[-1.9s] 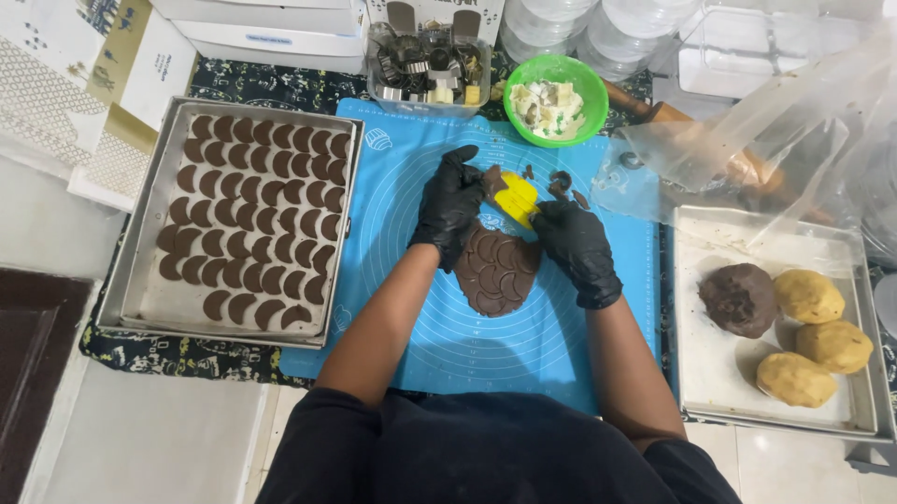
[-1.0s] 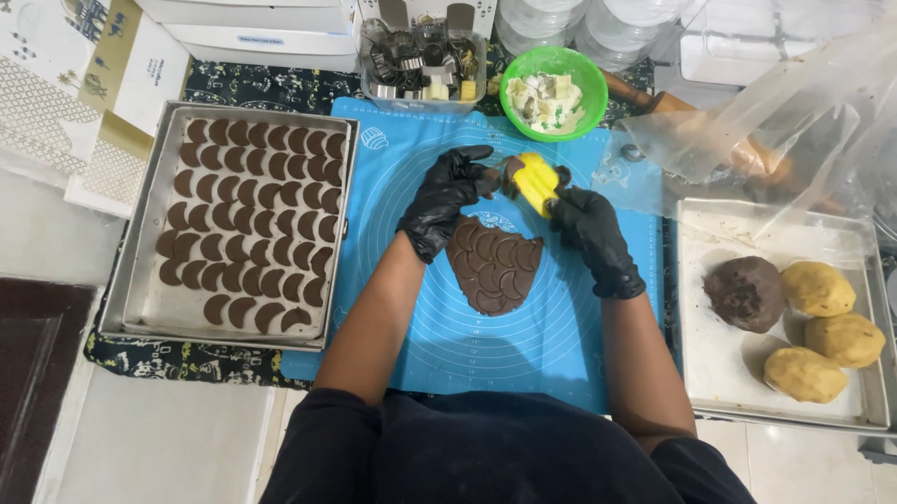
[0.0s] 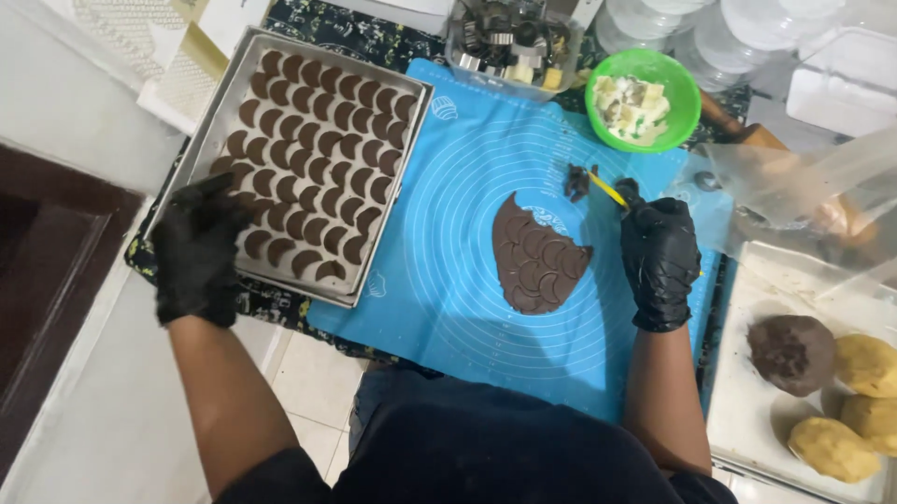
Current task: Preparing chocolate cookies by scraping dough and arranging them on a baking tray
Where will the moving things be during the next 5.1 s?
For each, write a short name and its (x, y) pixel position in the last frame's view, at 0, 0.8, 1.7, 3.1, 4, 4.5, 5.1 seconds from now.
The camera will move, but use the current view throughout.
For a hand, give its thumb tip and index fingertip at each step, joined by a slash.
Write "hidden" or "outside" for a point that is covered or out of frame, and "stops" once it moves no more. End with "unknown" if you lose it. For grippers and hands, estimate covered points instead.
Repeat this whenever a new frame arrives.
yellow plastic spatula: (611, 192) (609, 192) (565, 197) (562, 226) (561, 223) (561, 219) (569, 206)
crescent chocolate cookie: (417, 203) (235, 238) stops
left hand: (263, 207)/(236, 174) (215, 230)/(231, 209) (507, 193)/(521, 149) (535, 183)/(554, 153) (526, 173)/(530, 157) (509, 198)/(509, 173) (510, 207)/(507, 174)
right hand: (624, 208)/(631, 209) (626, 221)/(631, 220) (577, 221)/(584, 200) (571, 218)/(584, 213) (567, 223)/(582, 212) (569, 217)/(576, 201) (573, 204)/(577, 190)

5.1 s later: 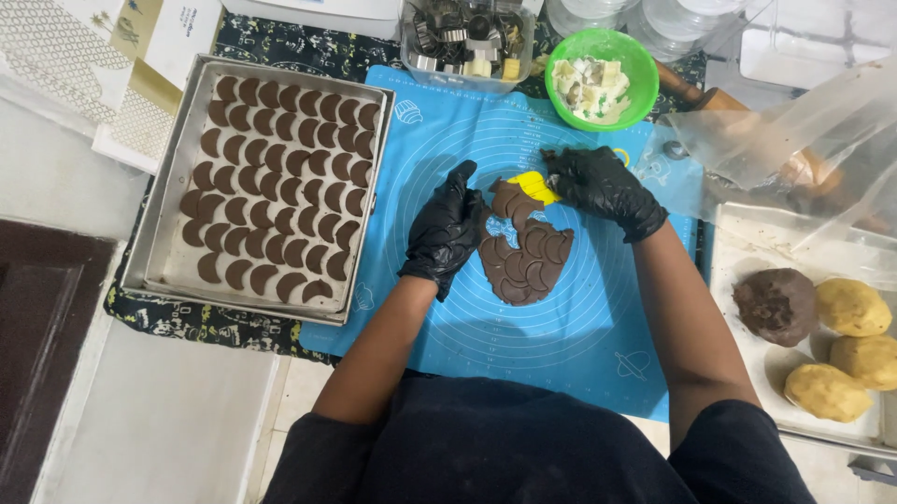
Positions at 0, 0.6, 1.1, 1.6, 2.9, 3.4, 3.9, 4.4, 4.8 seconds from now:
yellow plastic spatula: (540, 188) (537, 177) (541, 176) (526, 177) (534, 175) (534, 172) (568, 191) stops
metal baking tray full of crescent cookies: (271, 185) (271, 185) (271, 185) (271, 185) (271, 185) (267, 183) (272, 185) (249, 193) (446, 189)
crescent chocolate cookie: (502, 197) (492, 189) (377, 209) (97, 260) (110, 290) stops
left hand: (480, 196)/(473, 163) (492, 188)/(477, 157) (271, 200)/(322, 189) (157, 253)/(136, 240) (115, 267)/(112, 241) (143, 257)/(132, 246) (176, 248)/(161, 256) (115, 298)/(95, 325) (185, 308)/(149, 323)
right hand: (544, 184)/(546, 171) (553, 181)/(561, 174) (564, 185)/(573, 174) (558, 174)/(573, 182) (563, 174)/(573, 174) (562, 176)/(570, 171) (443, 253)/(436, 246) (406, 261)/(367, 255) (531, 260)/(527, 222)

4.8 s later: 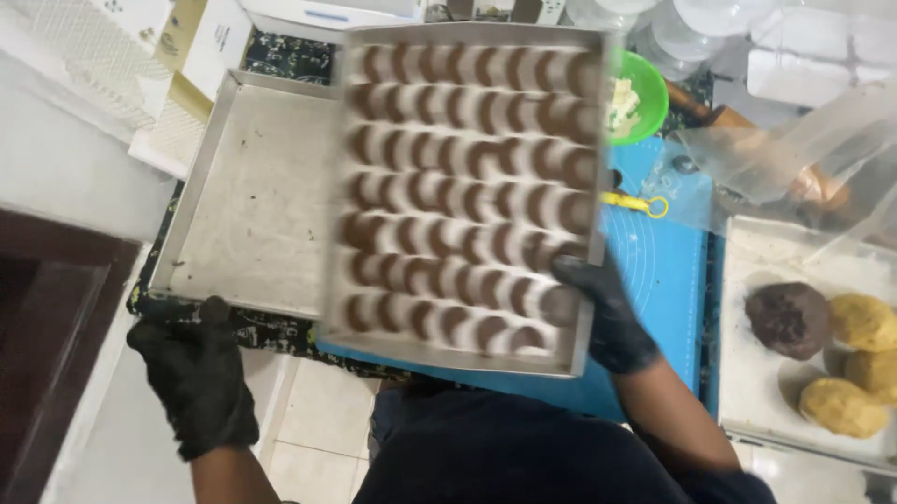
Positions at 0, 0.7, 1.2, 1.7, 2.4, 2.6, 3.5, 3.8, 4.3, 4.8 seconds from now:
yellow plastic spatula: (626, 202) (626, 202) (626, 202) (626, 202) (626, 202) (626, 202) (589, 199) (581, 194) (596, 184) (609, 154)
metal baking tray full of crescent cookies: (465, 199) (565, 266) (523, 266) (467, 252) (447, 222) stops
mostly empty metal baking tray: (259, 196) (283, 205) (276, 167) (275, 161) (319, 198) (326, 193) stops
left hand: (213, 306)/(178, 320) (241, 297)/(215, 285) (208, 259)/(225, 251) (242, 221)/(245, 235) (277, 289)/(273, 300) (284, 262)/(285, 273) (529, 263)/(525, 240) (538, 198)/(527, 175) (525, 192)/(521, 167) (544, 195)/(530, 169)
right hand: (551, 266)/(546, 230) (662, 309)/(661, 268) (587, 295)/(600, 256) (523, 276)/(534, 242) (463, 289)/(461, 266) (491, 295)/(489, 276) (611, 209)/(607, 191) (595, 217)/(593, 193) (591, 218)/(599, 200) (604, 205)/(608, 185)

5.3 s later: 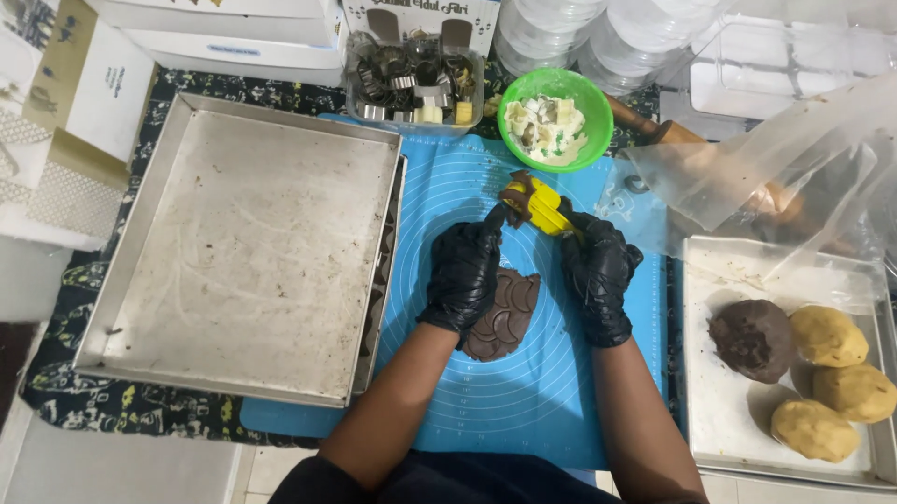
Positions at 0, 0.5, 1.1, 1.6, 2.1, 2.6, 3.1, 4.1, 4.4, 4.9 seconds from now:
yellow plastic spatula: (548, 211) (547, 215) (547, 217) (546, 219) (550, 219) (563, 208) (548, 272) (530, 286) (537, 300) (550, 310)
left hand: (504, 228)/(489, 229) (375, 179)/(380, 170) (372, 157)/(363, 129) (378, 147)/(361, 139) (361, 154)/(357, 132) (489, 249)/(486, 229) (495, 272)/(498, 238) (504, 258)/(490, 235) (498, 259)/(492, 241) (484, 258)/(484, 229)
right hand: (568, 234)/(572, 217) (565, 235)/(569, 221) (563, 237)/(569, 222) (563, 237)/(568, 222) (569, 239)/(573, 227) (591, 232)/(587, 223) (580, 301)/(589, 279) (556, 316)/(570, 283) (557, 314)/(561, 285) (566, 316)/(566, 294)

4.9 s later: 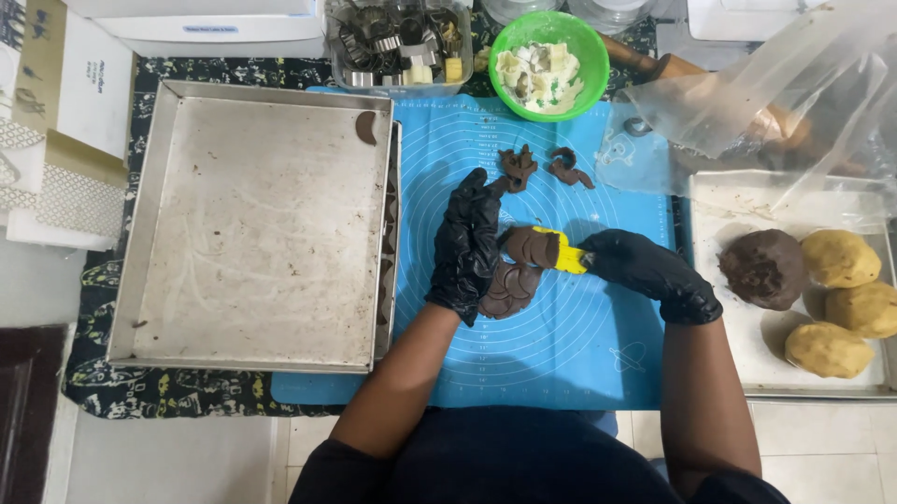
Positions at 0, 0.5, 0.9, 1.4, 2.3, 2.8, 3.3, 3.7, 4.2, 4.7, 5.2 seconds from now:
yellow plastic spatula: (565, 255) (544, 206) (537, 203) (542, 201) (539, 201) (542, 201) (546, 188) (530, 183) stops
crescent chocolate cookie: (514, 245) (498, 192) (492, 196) (399, 159) (336, 123) stops
crescent chocolate cookie: (537, 249) (519, 200) (513, 202) (517, 195) (516, 197) (517, 195) (521, 181) (500, 177) (499, 190) (448, 170) (301, 115)
left hand: (494, 207)/(492, 178) (494, 206)/(483, 186) (494, 211)/(480, 194) (376, 201)/(401, 175) (347, 118)/(336, 113) (326, 130)/(324, 128) (414, 158)/(420, 158) (472, 205)/(470, 192) (485, 196)/(483, 174) (396, 190)/(395, 171) (291, 124)/(287, 112)
right hand: (581, 260)/(578, 240) (560, 220)/(566, 199) (557, 214)/(563, 196) (562, 209)/(562, 197) (558, 213)/(558, 197) (556, 214)/(561, 198) (561, 203)/(567, 187) (548, 196)/(550, 188) (555, 199)/(561, 182) (557, 189)/(566, 167) (561, 182)/(563, 169)

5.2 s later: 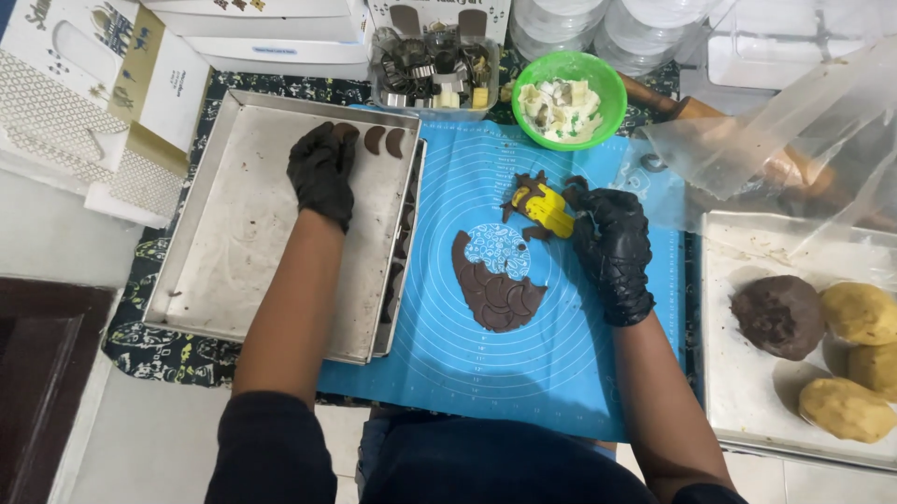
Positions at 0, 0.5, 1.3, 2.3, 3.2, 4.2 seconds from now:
yellow plastic spatula: (552, 214) (552, 215) (565, 218) (569, 260) (556, 316) (560, 290)
left hand: (336, 141)/(334, 129) (348, 136)/(335, 129) (431, 212)/(430, 201) (494, 271)/(475, 225) (534, 366)/(509, 260) (538, 296)/(525, 251)
right hand: (577, 213)/(580, 201) (575, 216)/(577, 201) (589, 249)/(589, 219) (593, 299)/(599, 275) (575, 351)/(587, 319) (574, 329)/(589, 308)

